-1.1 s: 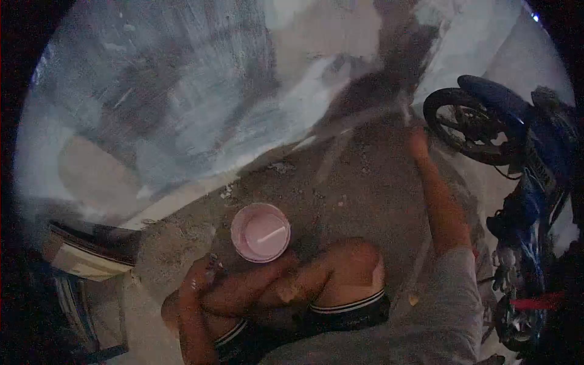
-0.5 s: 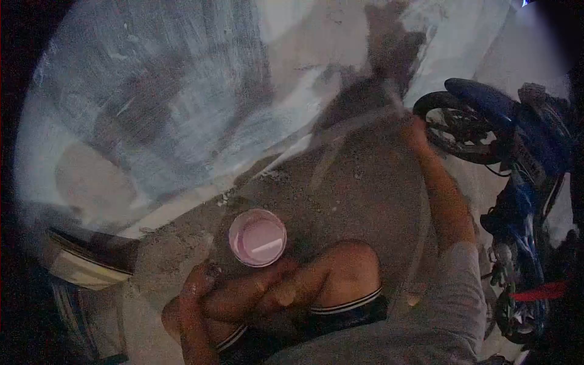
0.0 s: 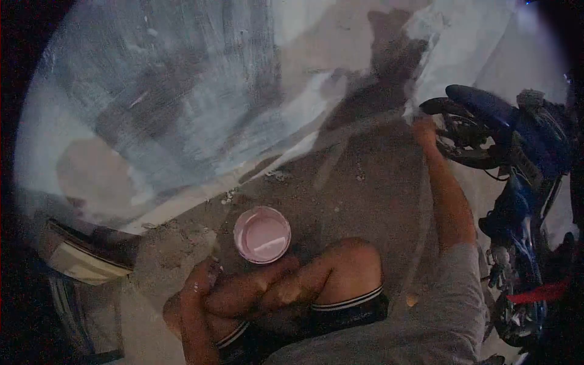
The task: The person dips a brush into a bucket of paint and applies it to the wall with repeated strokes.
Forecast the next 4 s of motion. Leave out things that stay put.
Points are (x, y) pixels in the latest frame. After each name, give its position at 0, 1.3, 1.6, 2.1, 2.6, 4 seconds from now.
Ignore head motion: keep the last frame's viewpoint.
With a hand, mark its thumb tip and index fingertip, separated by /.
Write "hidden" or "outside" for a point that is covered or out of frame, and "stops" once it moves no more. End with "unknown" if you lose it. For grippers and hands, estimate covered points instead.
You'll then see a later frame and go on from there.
paint brush: (412, 109) (328, 127) (374, 96) (265, 222) (256, 241) (245, 219)
right hand: (402, 130)/(402, 124) (358, 144)/(355, 136) (377, 132)/(376, 127) (299, 228)/(288, 214) (272, 241)/(270, 237) (286, 224)/(278, 208)

